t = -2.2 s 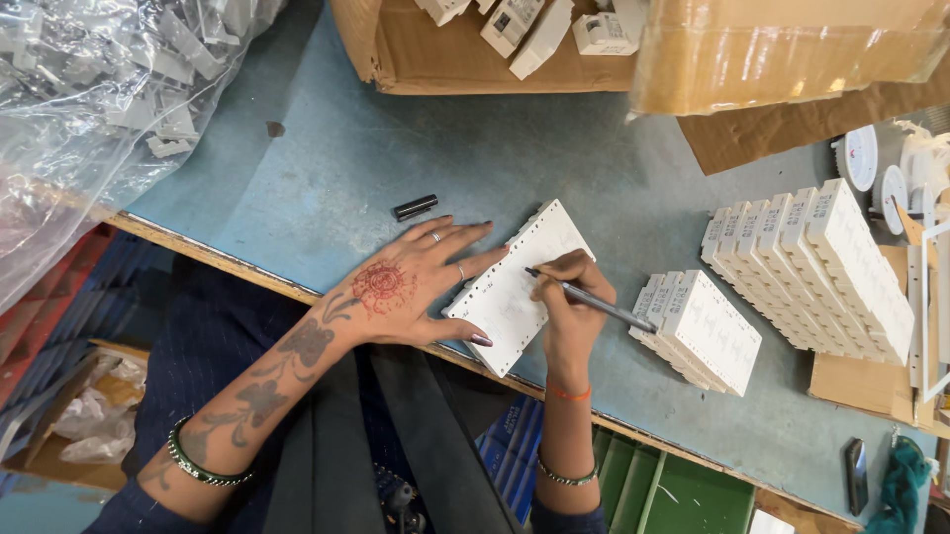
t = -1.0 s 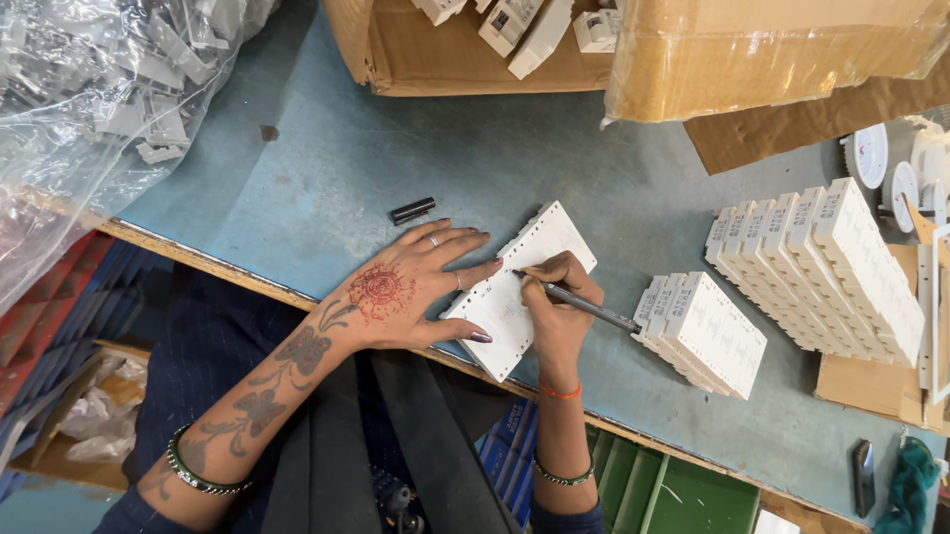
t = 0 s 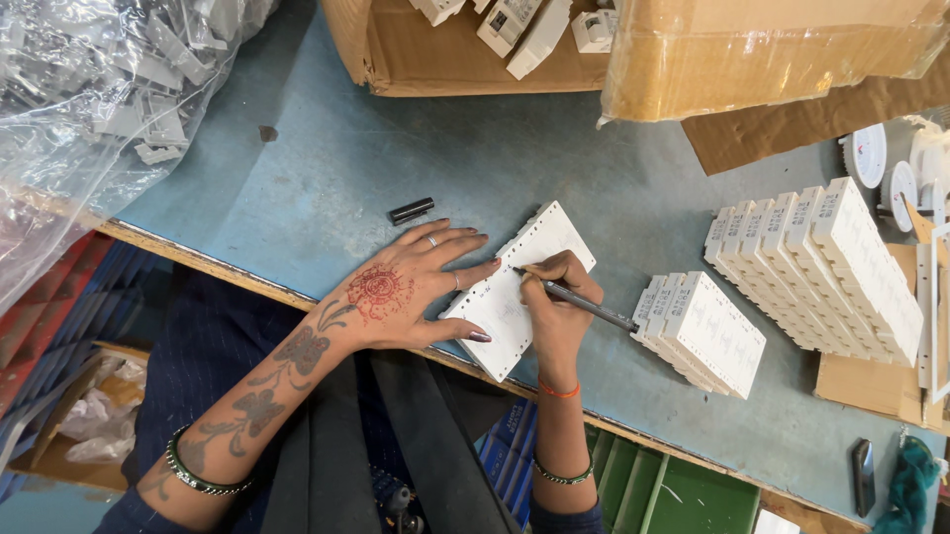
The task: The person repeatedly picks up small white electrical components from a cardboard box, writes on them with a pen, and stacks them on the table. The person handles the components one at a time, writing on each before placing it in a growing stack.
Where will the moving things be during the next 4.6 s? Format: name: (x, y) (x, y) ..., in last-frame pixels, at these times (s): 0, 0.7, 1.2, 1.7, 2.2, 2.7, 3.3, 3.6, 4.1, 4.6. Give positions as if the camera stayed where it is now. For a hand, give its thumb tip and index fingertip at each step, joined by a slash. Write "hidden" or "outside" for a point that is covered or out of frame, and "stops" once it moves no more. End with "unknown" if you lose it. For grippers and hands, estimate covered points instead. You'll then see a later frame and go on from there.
black marker pen: (579, 301) (595, 303) (597, 278) (594, 280) (594, 278) (593, 275) (594, 276) (600, 277) (611, 254) (607, 255)
left hand: (476, 337)/(497, 263) (483, 328)/(497, 246) (504, 290)/(520, 237) (503, 288)/(520, 241) (503, 289)/(519, 241) (505, 291)/(521, 240) (507, 293)/(520, 242) (504, 280)/(523, 237) (521, 255)/(541, 227) (523, 256)/(539, 226)
right hand: (530, 275)/(533, 279) (550, 275)/(551, 279) (551, 259)/(553, 262) (548, 258)/(548, 260) (550, 256)/(549, 256) (549, 254)/(549, 253) (552, 254)/(552, 253) (559, 255)/(556, 257) (571, 236)/(568, 235) (567, 236)/(565, 235)

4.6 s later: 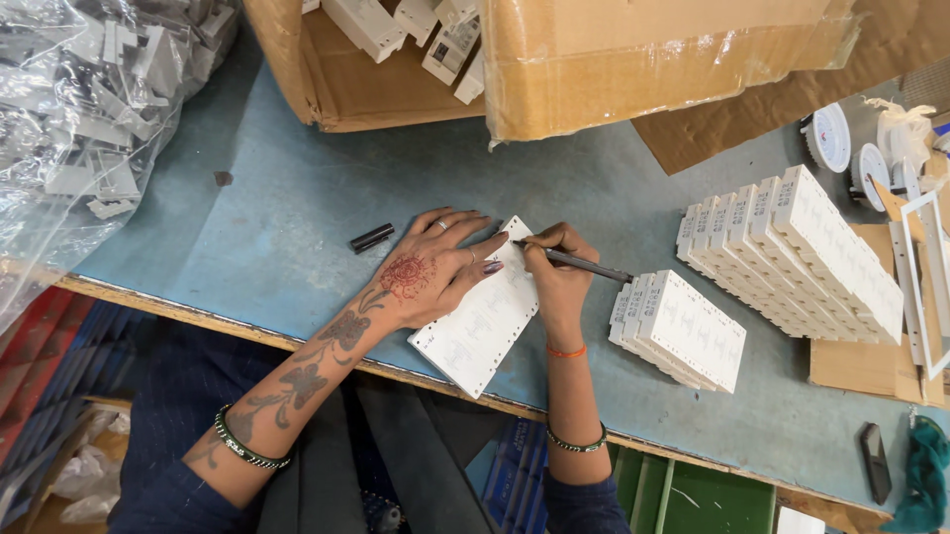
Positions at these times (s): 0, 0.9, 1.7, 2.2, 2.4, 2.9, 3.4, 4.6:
black marker pen: (573, 261) (573, 258) (574, 258) (603, 288) (585, 290) (573, 312) (573, 337) (735, 392)
row of white components: (481, 310) (481, 310) (481, 310) (481, 310) (481, 310) (485, 309) (479, 311) (683, 333)
left hand: (486, 269)/(501, 239) (490, 270)/(500, 238) (489, 270)/(500, 240) (436, 309)/(447, 281) (389, 387)/(398, 364) (466, 426)/(418, 314) (454, 418)/(391, 299) (657, 390)/(647, 282)
right hand: (532, 246)/(530, 245) (533, 242)/(532, 243) (537, 242)/(535, 240) (581, 249)/(572, 238) (580, 250)/(567, 232) (571, 284)/(559, 262) (564, 304)/(556, 281) (731, 378)/(729, 357)

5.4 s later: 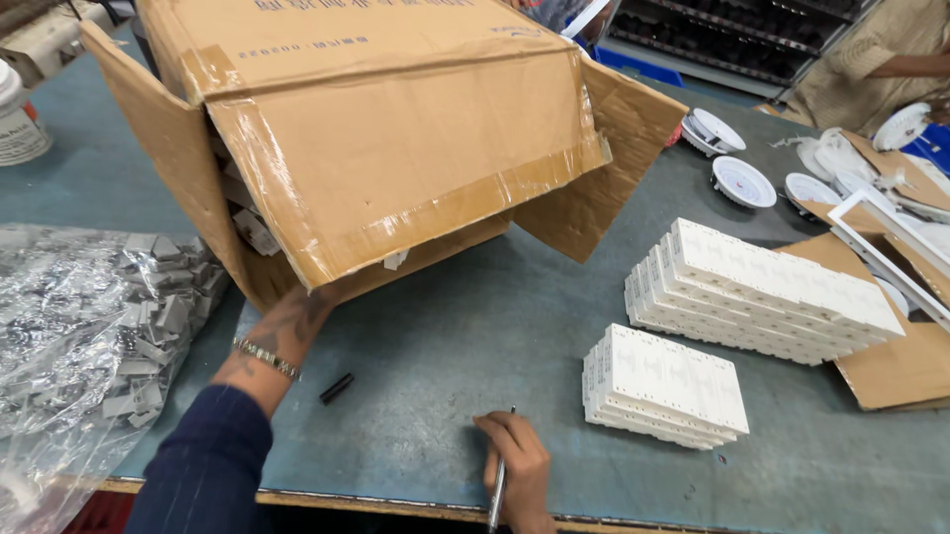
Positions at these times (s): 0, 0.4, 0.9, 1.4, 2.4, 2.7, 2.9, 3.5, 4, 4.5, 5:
black marker pen: (497, 487) (518, 466) (521, 462) (521, 465) (530, 465) (536, 468) (560, 468) stops
small white component: hidden hidden hidden (452, 339) (465, 332) (455, 365) (477, 449) (464, 439) stops
small white component: hidden hidden (423, 301) (424, 328) (413, 357) (413, 357) (413, 357) (446, 352) (456, 348) (468, 356) (479, 397)
small white component: hidden hidden (429, 273) (401, 299) (390, 311) stops
left hand: (413, 219)/(398, 178) (412, 201)/(399, 162) (424, 283)/(427, 253) (409, 324)/(419, 302) (451, 304)/(485, 303) (464, 363)/(484, 344) (483, 472)/(497, 433) (460, 353)/(458, 321) (457, 349)/(477, 315) (473, 356)/(461, 309) (479, 374)/(442, 373)
right hand: (499, 438)/(486, 419) (508, 421)/(493, 409) (508, 420)/(489, 408) (507, 421)/(488, 409) (515, 422)/(496, 410) (520, 420)/(504, 408) (542, 421)/(529, 408) stops

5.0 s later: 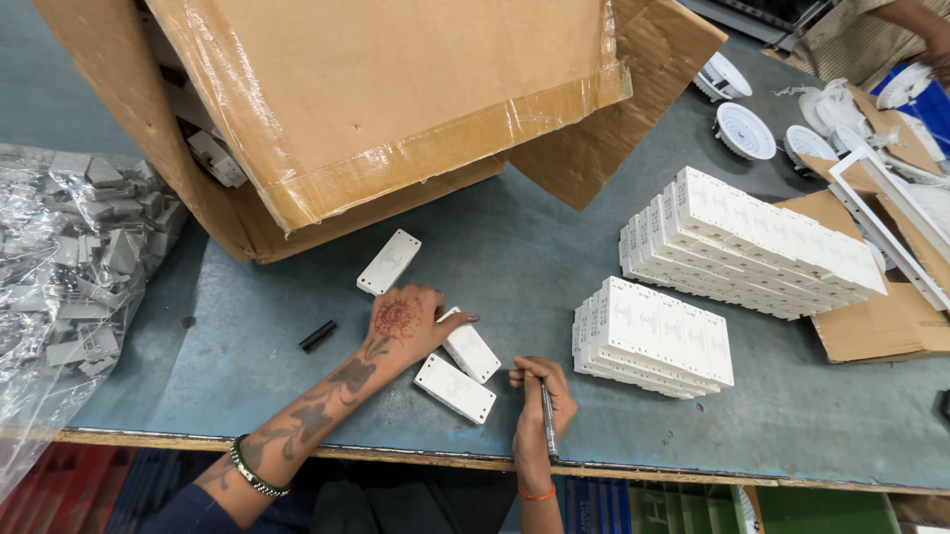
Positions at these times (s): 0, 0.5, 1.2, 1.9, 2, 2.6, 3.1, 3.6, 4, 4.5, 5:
black marker pen: (546, 415) (547, 417) (545, 419) (544, 418) (544, 418) (544, 404) (524, 393) (524, 397) (522, 401) (520, 405) (516, 407)
small white component: (469, 346) (471, 358) (459, 366) stops
small white component: (389, 263) (389, 263) (399, 255) (455, 285) (466, 273) (483, 344) (456, 332) stops
small white component: hidden hidden hidden hidden hidden hidden hidden hidden (471, 250) (466, 305) (466, 305)
left hand: (471, 323)/(432, 321) (464, 431)/(495, 337) (409, 270)/(393, 203) (458, 285)/(463, 238) (467, 289)/(478, 229) (468, 305)/(470, 272) (382, 237)/(358, 217) (354, 187)/(332, 157) (469, 265)/(470, 240) (464, 254)/(473, 230) (444, 176)/(453, 143)
right hand: (531, 372)/(517, 361) (529, 373)/(517, 361) (527, 374)/(514, 361) (528, 372)/(515, 362) (529, 372)/(515, 362) (544, 355)/(540, 335) (517, 344)/(512, 326) (514, 348)/(504, 335) (513, 351)/(501, 338) stops

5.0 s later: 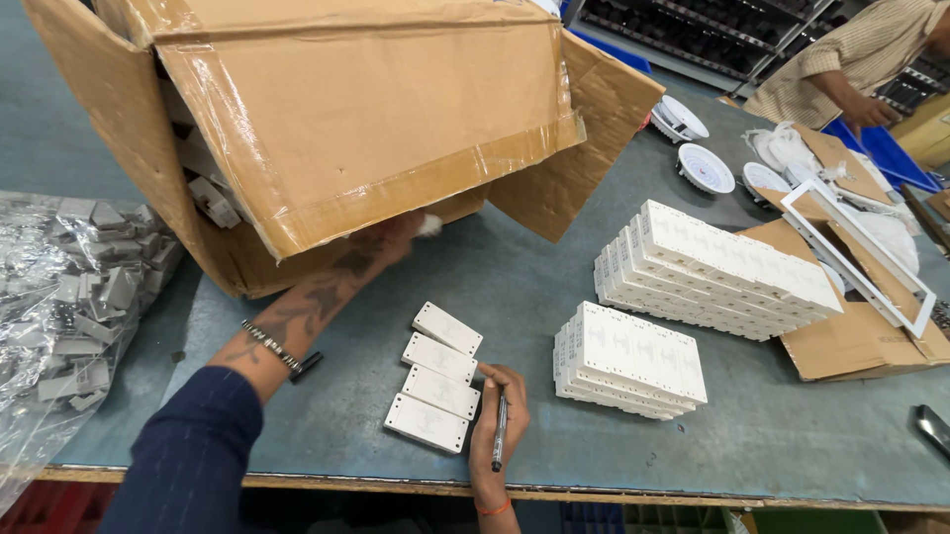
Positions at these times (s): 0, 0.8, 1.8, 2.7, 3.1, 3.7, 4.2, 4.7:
black marker pen: (499, 430) (499, 432) (498, 313) (478, 345) (508, 353) (496, 350) (528, 386) (529, 389)
small white component: (447, 328) (447, 328) (447, 328) (442, 347) (437, 355) (443, 352) stops
small white component: (427, 225) (464, 317) (457, 304) (444, 319) (450, 326) (454, 326) (450, 318) (450, 318)
left hand: (425, 213)/(432, 182) (455, 325)/(459, 309) (405, 277)/(415, 264) (439, 462)/(411, 338) (385, 332)/(389, 291) (421, 311)/(422, 277) (407, 285)/(430, 270) (433, 270)/(445, 257)
right hand: (492, 380)/(480, 370) (490, 383)/(479, 369) (488, 288)/(478, 277) (470, 321)/(448, 302) (492, 318)/(489, 302) (477, 319)/(482, 294) (512, 346)/(510, 327) (508, 351)/(505, 333)

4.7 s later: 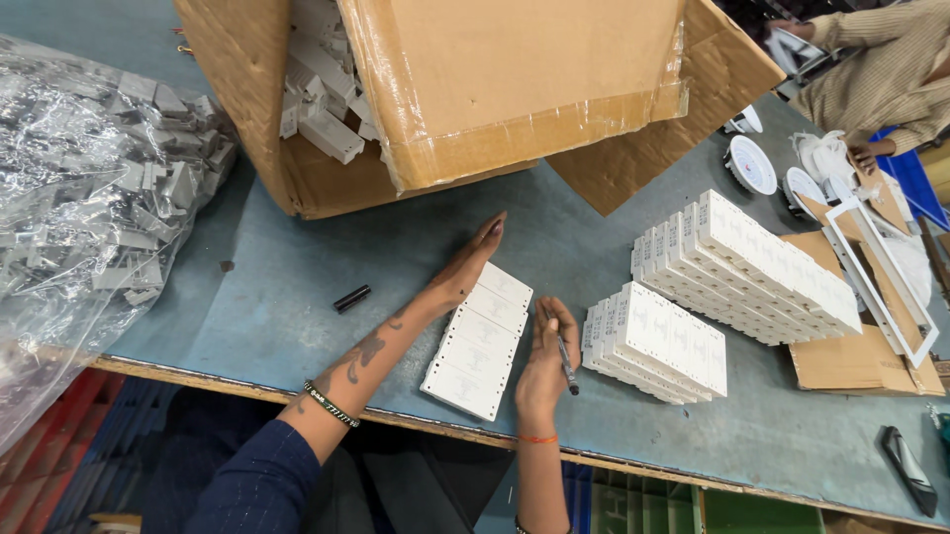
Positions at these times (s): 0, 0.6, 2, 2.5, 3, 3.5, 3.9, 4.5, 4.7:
black marker pen: (566, 359) (575, 372) (514, 382) (512, 381) (515, 380) (516, 379) (515, 379) (531, 351) (524, 349)
left hand: (497, 228)/(501, 214) (491, 268)/(498, 242) (442, 392)/(464, 352) (442, 393)/(464, 352) (442, 394)/(465, 353) (442, 394)/(465, 353) (442, 395)/(465, 354) (443, 396)/(455, 321) (444, 396)/(456, 323)
right hand: (553, 319)/(549, 301) (568, 326)/(561, 305) (461, 382)/(464, 380) (461, 381)/(464, 379) (465, 379)/(467, 378) (465, 377)/(468, 376) (467, 374)/(469, 375) (484, 351)/(488, 353) (477, 351)/(480, 351)

